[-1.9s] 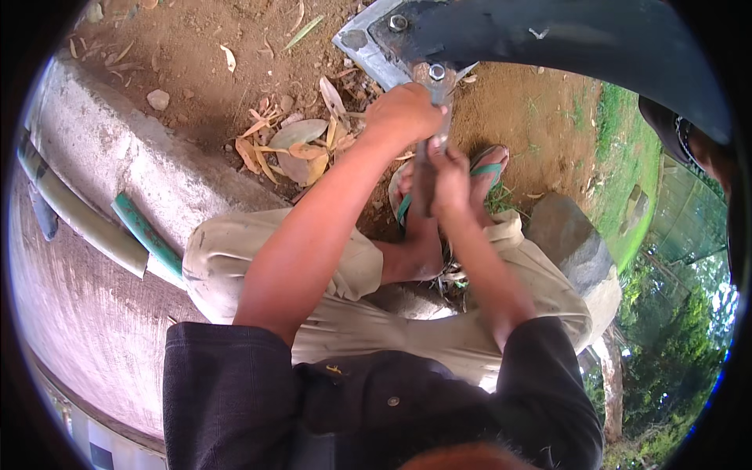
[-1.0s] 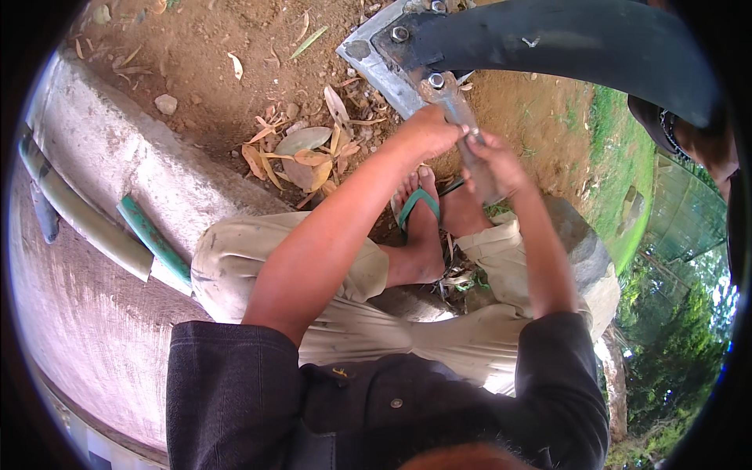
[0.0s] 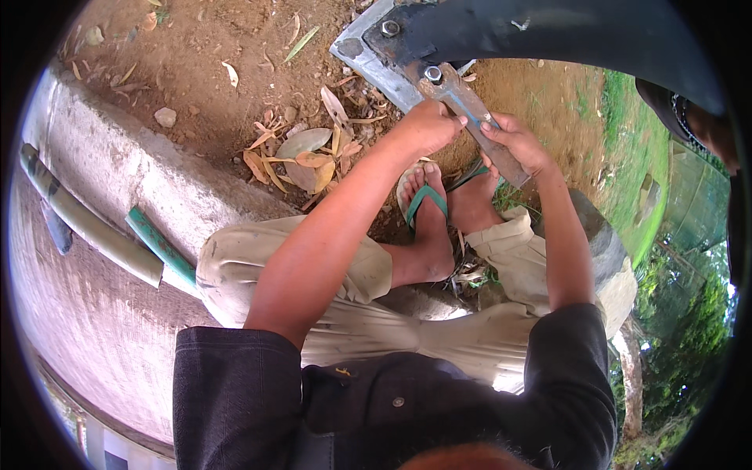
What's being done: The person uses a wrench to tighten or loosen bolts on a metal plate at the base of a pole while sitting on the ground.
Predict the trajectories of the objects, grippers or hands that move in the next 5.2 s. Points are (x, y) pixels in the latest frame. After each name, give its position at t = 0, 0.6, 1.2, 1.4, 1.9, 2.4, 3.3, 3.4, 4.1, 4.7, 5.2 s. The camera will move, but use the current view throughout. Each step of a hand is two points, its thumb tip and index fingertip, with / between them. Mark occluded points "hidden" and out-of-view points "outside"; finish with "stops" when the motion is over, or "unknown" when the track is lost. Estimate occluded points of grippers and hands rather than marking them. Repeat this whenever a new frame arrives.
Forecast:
large flat rusty wrench: (475, 120) (389, 139) (459, 131) (424, 142) (426, 140) (437, 140) (447, 136) (431, 136) (400, 146) (470, 125) (399, 146)
steel hex nut: (434, 74) (424, 73) (427, 73) (425, 76) (416, 71) (421, 72) (424, 72) (421, 71) (429, 75) (427, 74) (421, 71)
left hand: (466, 118)/(456, 125) (419, 107)/(387, 103) (452, 111)/(440, 119) (443, 116)/(410, 114) (424, 109)/(413, 115) (450, 107)/(434, 114) (439, 106)/(432, 114) (428, 104)/(417, 113) (418, 104)/(399, 104) (452, 108)/(448, 118) (418, 112)/(395, 110)
right hand: (481, 123)/(474, 129) (384, 135)/(376, 134) (460, 131)/(454, 140) (425, 140)/(415, 148) (428, 141)/(417, 150) (437, 140)/(425, 150) (449, 133)/(439, 142) (433, 137)/(422, 146) (409, 142)/(390, 149) (471, 125)/(464, 133) (401, 148)/(388, 154)

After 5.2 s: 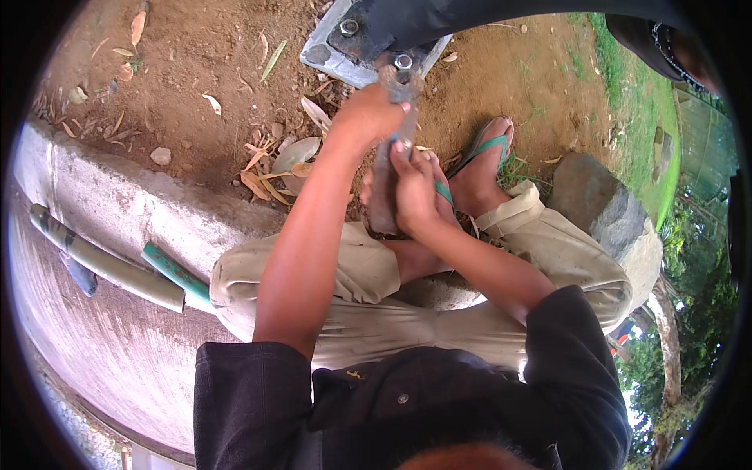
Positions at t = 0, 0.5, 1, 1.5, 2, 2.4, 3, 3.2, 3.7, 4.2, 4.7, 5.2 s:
large flat rusty wrench: (394, 141) (454, 112) (389, 136) (440, 123) (410, 136) (462, 106) (369, 138) (401, 138) (431, 126) (468, 102) (456, 110) (369, 130)
steel hex nut: (403, 62) (407, 64) (400, 62) (408, 64) (400, 64) (405, 64) (411, 62) (411, 63) (419, 62) (417, 63) (416, 62) (400, 64)
left hand: (407, 104)/(385, 105) (440, 97)/(436, 105) (405, 104)/(379, 106) (439, 96)/(432, 103) (413, 103)/(395, 106) (450, 97)/(445, 104) (393, 97)/(368, 91) (411, 96)/(395, 96) (421, 90)/(410, 99) (450, 96)/(449, 110) (439, 92)/(433, 103) (395, 99)/(368, 94)
right hand: (394, 142)/(382, 150) (455, 108)/(450, 117) (390, 139)/(380, 146) (442, 123)/(435, 132) (411, 133)/(400, 145) (462, 104)/(457, 113) (358, 126)/(347, 129) (404, 132)/(391, 145) (429, 126)/(422, 137) (474, 104)/(472, 114) (457, 113)/(452, 124) (361, 125)/(353, 125)

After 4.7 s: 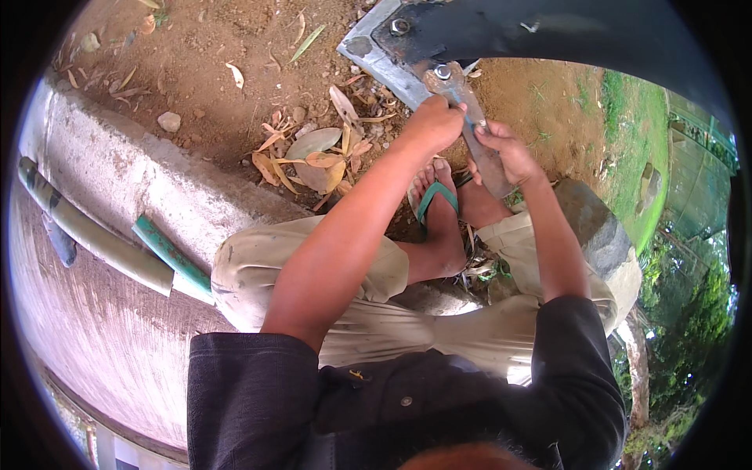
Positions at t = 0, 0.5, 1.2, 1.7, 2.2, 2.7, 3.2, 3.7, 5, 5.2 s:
large flat rusty wrench: (475, 125) (389, 130) (457, 136) (426, 143) (418, 138) (457, 134) (411, 135) (484, 122) (458, 139) (455, 134)
left hand: (462, 105)/(451, 114) (420, 105)/(391, 95) (458, 105)/(438, 108) (429, 112)/(416, 112) (447, 103)/(417, 99) (453, 115)/(443, 122) (438, 105)/(409, 100) (468, 114)/(458, 123) (473, 132)/(457, 127) (470, 127)/(454, 123)
right hand: (477, 128)/(469, 137) (384, 124)/(375, 124) (458, 135)/(448, 142) (427, 143)/(417, 152) (423, 131)/(410, 131) (464, 138)/(455, 146) (411, 134)/(402, 132) (485, 122)/(476, 128) (460, 133)/(449, 143) (451, 134)/(439, 143)

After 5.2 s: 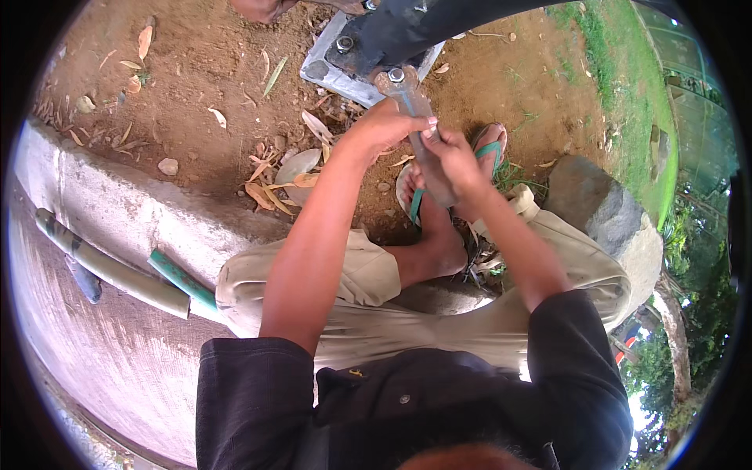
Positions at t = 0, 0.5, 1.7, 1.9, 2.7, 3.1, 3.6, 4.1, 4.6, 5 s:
large flat rusty wrench: (423, 132) (401, 137) (439, 119) (390, 142) (427, 129) (320, 157) (439, 147) (446, 111) (386, 154) (434, 121)
left hand: (433, 121)/(421, 121) (371, 104)/(351, 115) (427, 116)/(410, 126) (398, 118)/(369, 125) (418, 114)/(401, 123) (333, 118)/(294, 120) (410, 115)/(406, 133) (423, 101)/(426, 110) (391, 115)/(377, 120) (413, 102)/(413, 113)
right hand: (419, 132)/(411, 144) (398, 135)/(388, 145) (435, 122)/(428, 127) (392, 140)/(381, 149) (422, 125)/(414, 134) (326, 142)/(318, 159) (443, 145)/(441, 160) (447, 114)/(441, 123) (390, 150)/(381, 156) (435, 124)/(430, 131)

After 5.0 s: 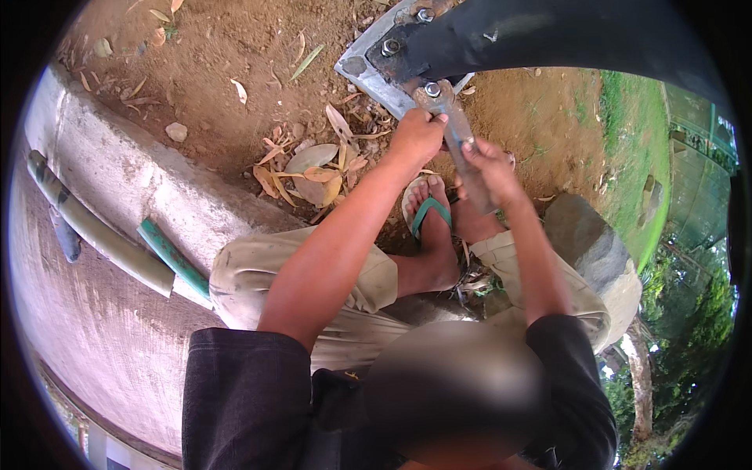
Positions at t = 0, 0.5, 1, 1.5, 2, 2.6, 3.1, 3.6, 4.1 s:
large flat rusty wrench: (459, 141) (448, 152) (418, 156) (473, 133) (437, 165) (419, 158) (408, 180) (397, 192) (389, 189)
left hand: (444, 118)/(440, 128) (436, 120)/(433, 131) (422, 107)/(411, 118) (453, 121)/(452, 130) (433, 116)/(424, 125) (423, 116)/(405, 119) (398, 56)/(361, 39) (377, 47)/(370, 33) (368, 66)/(331, 38)
right hand: (461, 144)/(454, 149) (450, 153)/(441, 162) (414, 148)/(405, 141) (476, 137)/(470, 146) (440, 158)/(432, 156) (420, 155)/(408, 156) (408, 189)/(412, 185) (394, 197)/(393, 191) (383, 186)/(379, 185)

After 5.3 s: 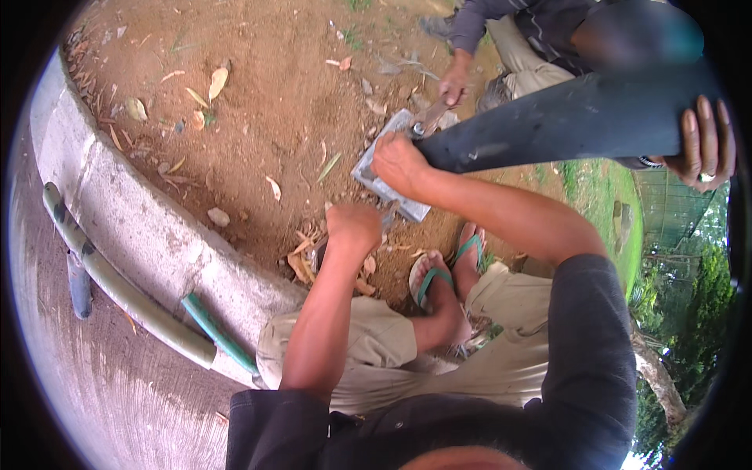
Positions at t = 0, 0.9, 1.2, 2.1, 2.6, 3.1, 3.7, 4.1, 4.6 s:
large flat rusty wrench: (353, 235) (341, 238) (338, 236) (340, 234) (302, 187) (445, 289) (413, 242) (352, 125) (398, 33)
left hand: (366, 230)/(363, 229) (352, 231)/(350, 228) (350, 230)/(348, 226) (352, 232)/(350, 227) (314, 172)/(304, 177) (435, 348)/(419, 319) (107, 176)/(80, 178) (113, 189)/(86, 196) (121, 185)/(92, 192)
right hand: (393, 166)/(397, 163) (397, 169)/(400, 165) (399, 165)/(397, 161) (391, 166)/(393, 158) (556, 322)/(560, 298) (449, 331)/(439, 281) (419, 260)/(425, 248) (345, 148)/(368, 149) (354, 27)/(399, 65)

